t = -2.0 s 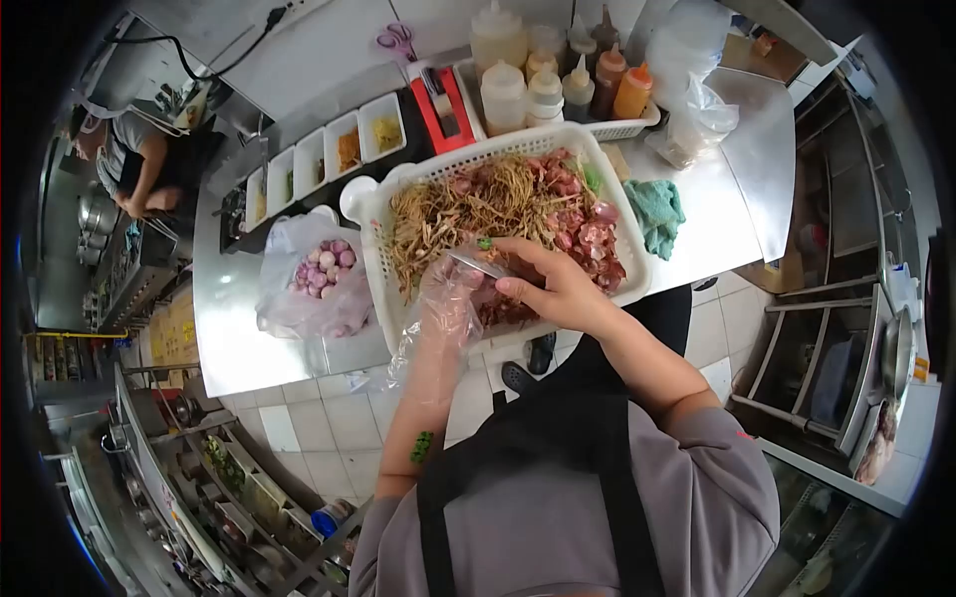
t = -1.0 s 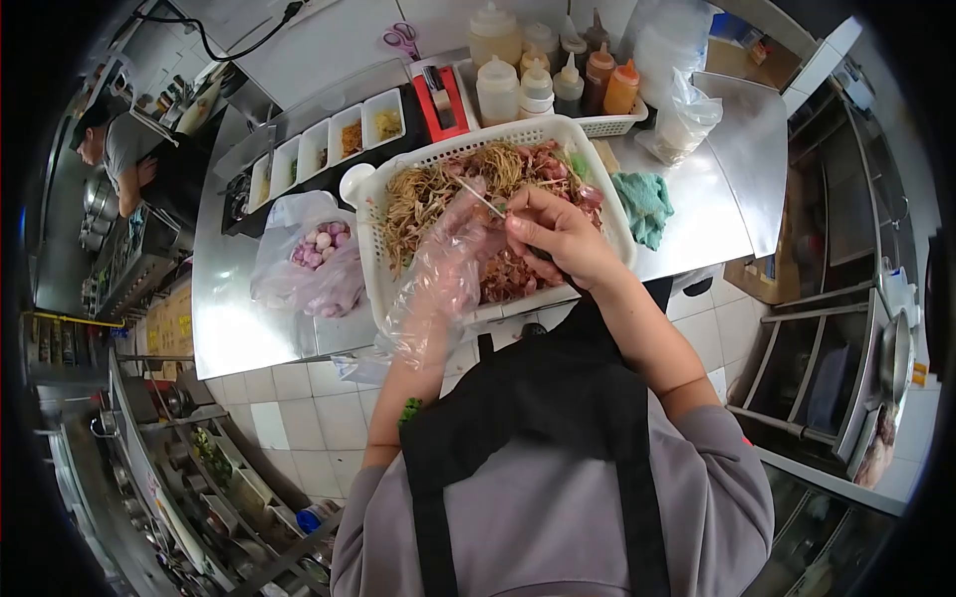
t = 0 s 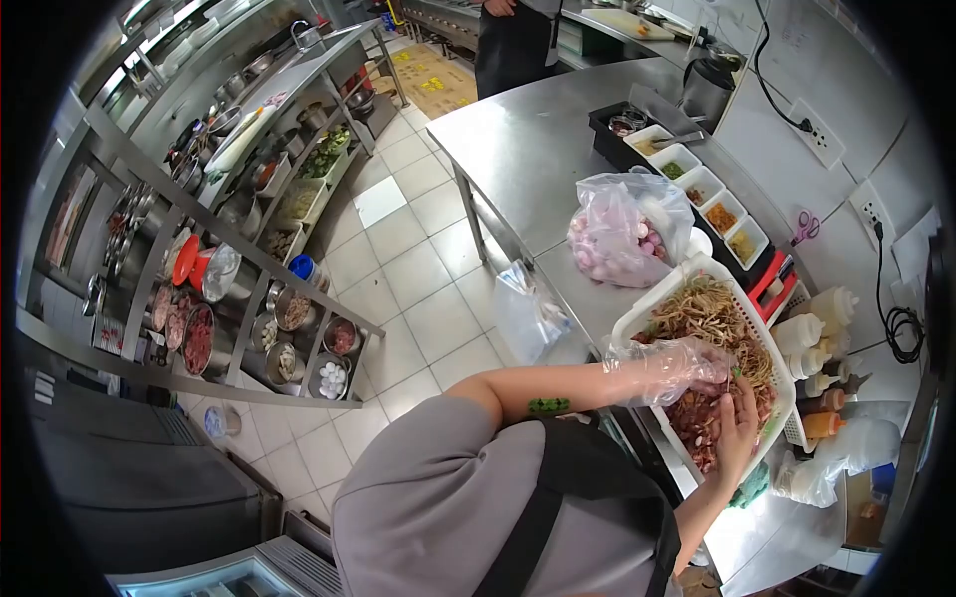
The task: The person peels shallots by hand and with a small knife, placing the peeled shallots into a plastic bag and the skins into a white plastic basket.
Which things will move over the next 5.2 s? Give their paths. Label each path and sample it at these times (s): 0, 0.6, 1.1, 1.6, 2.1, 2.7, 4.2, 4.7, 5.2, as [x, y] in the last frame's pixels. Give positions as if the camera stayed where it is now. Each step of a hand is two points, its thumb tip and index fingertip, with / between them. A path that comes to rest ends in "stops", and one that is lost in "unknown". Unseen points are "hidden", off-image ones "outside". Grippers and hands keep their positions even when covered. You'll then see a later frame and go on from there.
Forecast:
purple shallot: hidden hidden [732, 404] [727, 389] [740, 380] [738, 385] [737, 397] [728, 395] [727, 400]
left hand: [722, 374]/[732, 364] [724, 385]/[725, 376] [729, 402]/[742, 399] [726, 394]/[736, 384] [735, 381]/[748, 365] [734, 388]/[742, 371] [737, 403]/[746, 384] [735, 397]/[742, 378] [733, 410]/[745, 384]
right hand: [725, 397]/[733, 379] [725, 396]/[734, 392] [747, 415]/[744, 424] [744, 400]/[741, 409] [737, 409]/[754, 390] [751, 411]/[762, 401] [747, 428]/[760, 416] [730, 422]/[746, 408] [736, 427]/[749, 409]

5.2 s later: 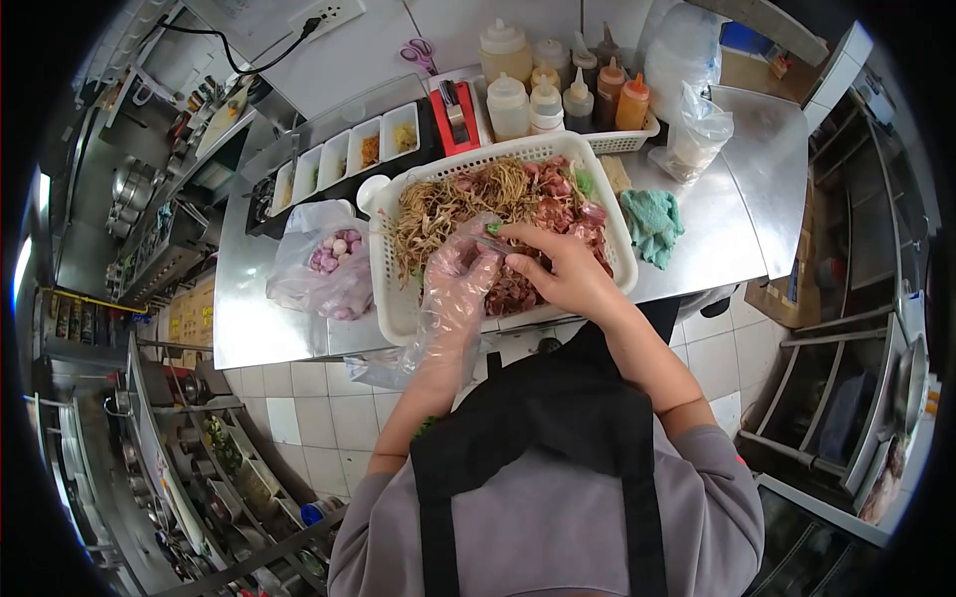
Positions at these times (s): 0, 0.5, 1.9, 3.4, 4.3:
small knife: [500, 248] [493, 247] [487, 249] [478, 248] [485, 229]
purple shallot: [484, 255] [478, 255] [474, 258] [467, 253] [460, 246]
left hand: [497, 253]/[482, 222] [491, 259]/[486, 234] [487, 261]/[478, 230] [477, 260]/[471, 232] [460, 249]/[458, 231]
right hand: [512, 261]/[502, 233] [504, 261]/[495, 236] [499, 259]/[491, 238] [491, 263]/[484, 240] [492, 242]/[486, 221]

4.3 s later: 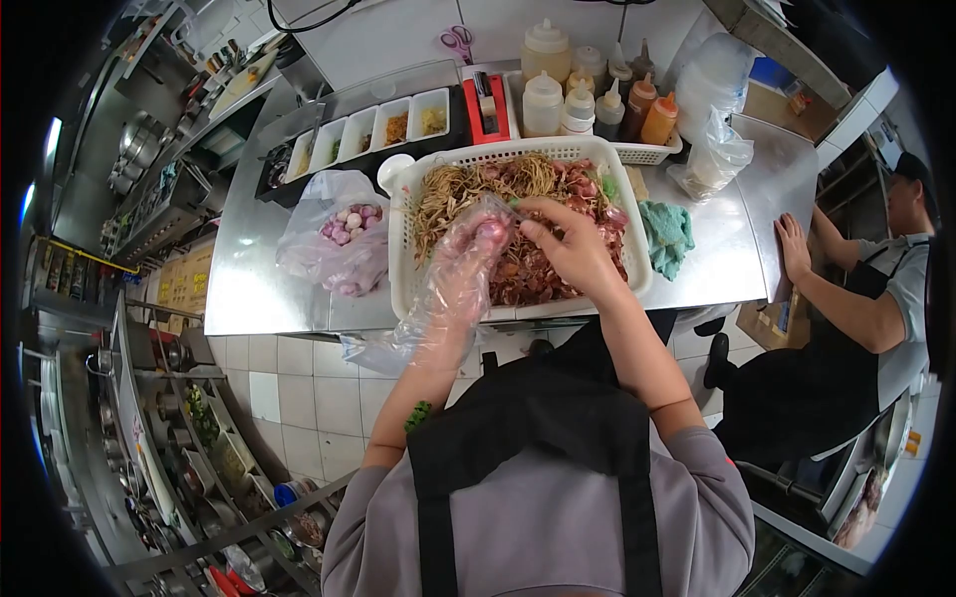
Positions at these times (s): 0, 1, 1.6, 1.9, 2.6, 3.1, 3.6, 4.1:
small knife: [518, 216] [502, 247] [501, 236] [503, 238] [501, 218] [497, 227] [497, 223] [505, 215]
purple shallot: [491, 230] [480, 232] [480, 237] [474, 230] [480, 231] [463, 222] [465, 225] [476, 214]
left hand: [493, 232]/[490, 215] [473, 234]/[474, 217] [473, 233]/[472, 218] [465, 231]/[467, 216] [475, 231]/[472, 216] [456, 227]/[455, 209] [456, 228]/[459, 208] [456, 225]/[464, 203]
right hand: [524, 229]/[520, 209] [513, 267]/[501, 224] [511, 250]/[498, 224] [514, 248]/[506, 215] [508, 232]/[503, 209] [504, 245]/[500, 209] [501, 239]/[493, 215] [511, 230]/[504, 207]

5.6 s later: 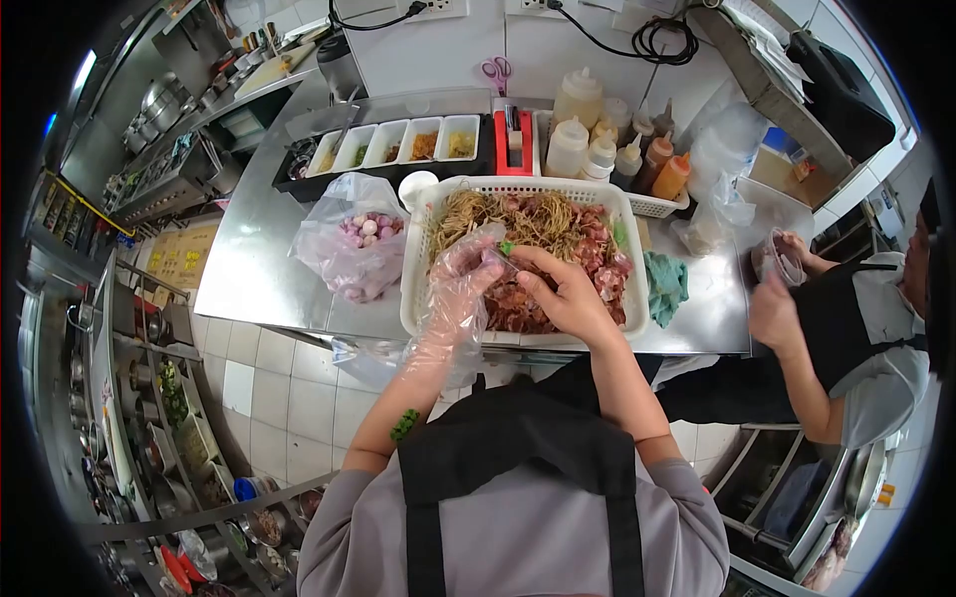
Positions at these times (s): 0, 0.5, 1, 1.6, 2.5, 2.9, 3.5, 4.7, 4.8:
small knife: [511, 264] [514, 254] [515, 254] [525, 232] [522, 252] [499, 275] [496, 268] stops
purple shallot: [493, 261] [487, 251] [487, 254] [484, 253] [481, 255] [469, 253] [468, 255] [477, 252] [482, 255]
left hand: [496, 270]/[489, 242] [492, 257]/[487, 233] [486, 258]/[482, 237] [477, 260]/[472, 234] [478, 265]/[473, 242] [473, 259]/[464, 234] [477, 261]/[459, 241] [477, 256]/[475, 233] [481, 263]/[478, 236]
right hand: [521, 279]/[513, 251] [523, 271]/[516, 242] [519, 264]/[507, 249] [532, 248]/[527, 228] [535, 258]/[539, 232] [510, 285]/[508, 249] [507, 281]/[498, 257] [514, 276]/[507, 240] [513, 276]/[504, 243]

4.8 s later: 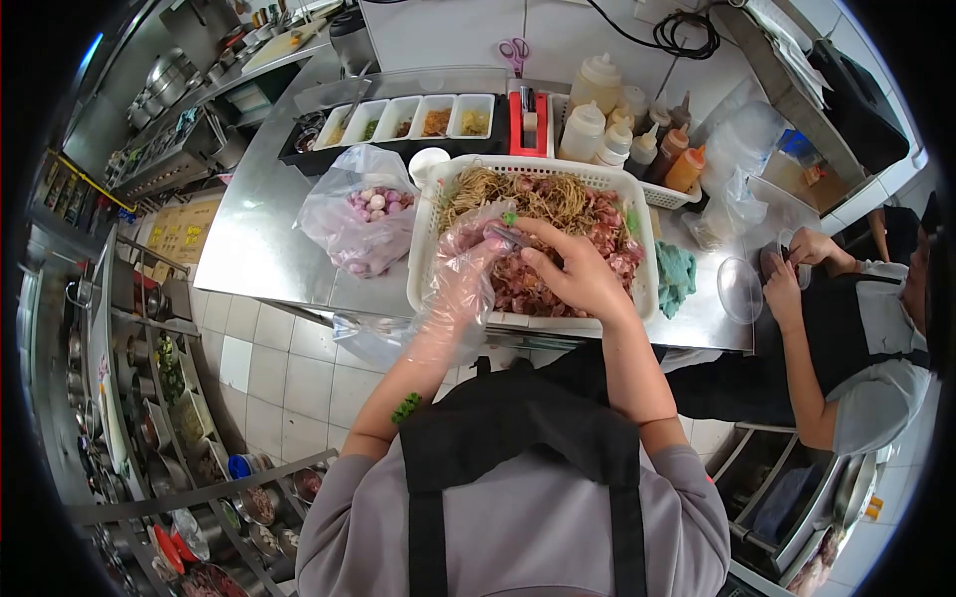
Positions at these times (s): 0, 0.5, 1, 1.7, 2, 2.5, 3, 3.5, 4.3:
small knife: [515, 240] [520, 237] [517, 242] [517, 243] [519, 241] [524, 233] [575, 227] [599, 234] [626, 258]
purple shallot: [496, 233] [498, 236] [498, 240] [497, 237] [496, 236] [502, 231] [359, 167] hidden hidden
bunch of dried shallot stalks: [556, 196] [556, 196] [556, 196] [556, 196] [556, 196] [556, 196] [556, 196] [556, 196] [572, 214]
left hand: [495, 241]/[493, 213] [500, 244]/[499, 216] [499, 244]/[497, 220] [496, 247]/[492, 225] [497, 246]/[492, 225] [496, 237]/[496, 219] [375, 163]/[370, 157] [362, 224]/[355, 221] [574, 211]/[558, 195]
right hand: [528, 255]/[520, 221] [531, 249]/[522, 225] [528, 258]/[518, 231] [523, 259]/[516, 234] [526, 252]/[517, 230] [529, 246]/[521, 224] [582, 239]/[591, 208] [624, 245]/[607, 226] [638, 274]/[633, 264]

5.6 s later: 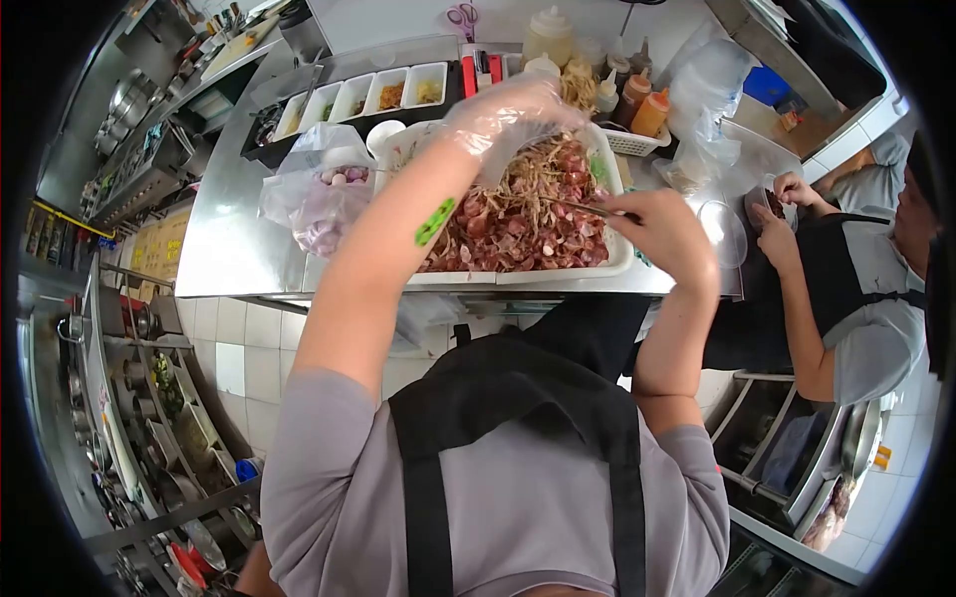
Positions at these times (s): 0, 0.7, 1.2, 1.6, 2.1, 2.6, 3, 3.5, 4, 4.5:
small knife: [595, 210] [514, 193] [502, 210] [475, 233] [507, 181] [488, 188] [474, 203] [468, 198] [480, 178] [476, 193]
bunch of dried shallot stalks: [577, 88] [561, 146] stops
reddish shallot: hidden [465, 197] [451, 210] [458, 212] [469, 192] [463, 188] [455, 204] [462, 209] [469, 189] [467, 187]
left hand: [571, 126]/[555, 110] [489, 228]/[475, 209] [455, 220]/[445, 204] [457, 214]/[446, 198] [461, 192]/[461, 171] [458, 187]/[466, 170] [456, 199]/[462, 175] [467, 203]/[469, 179] [475, 198]/[478, 177] [468, 196]/[469, 182]
right hand: [618, 220]/[609, 208] [537, 214]/[531, 193] [521, 232]/[512, 203] [486, 247]/[475, 222] [521, 208]/[511, 187] [497, 201]/[501, 173] [485, 215]/[480, 185] [475, 211]/[480, 195] [479, 197]/[494, 198] [481, 193]/[498, 199]

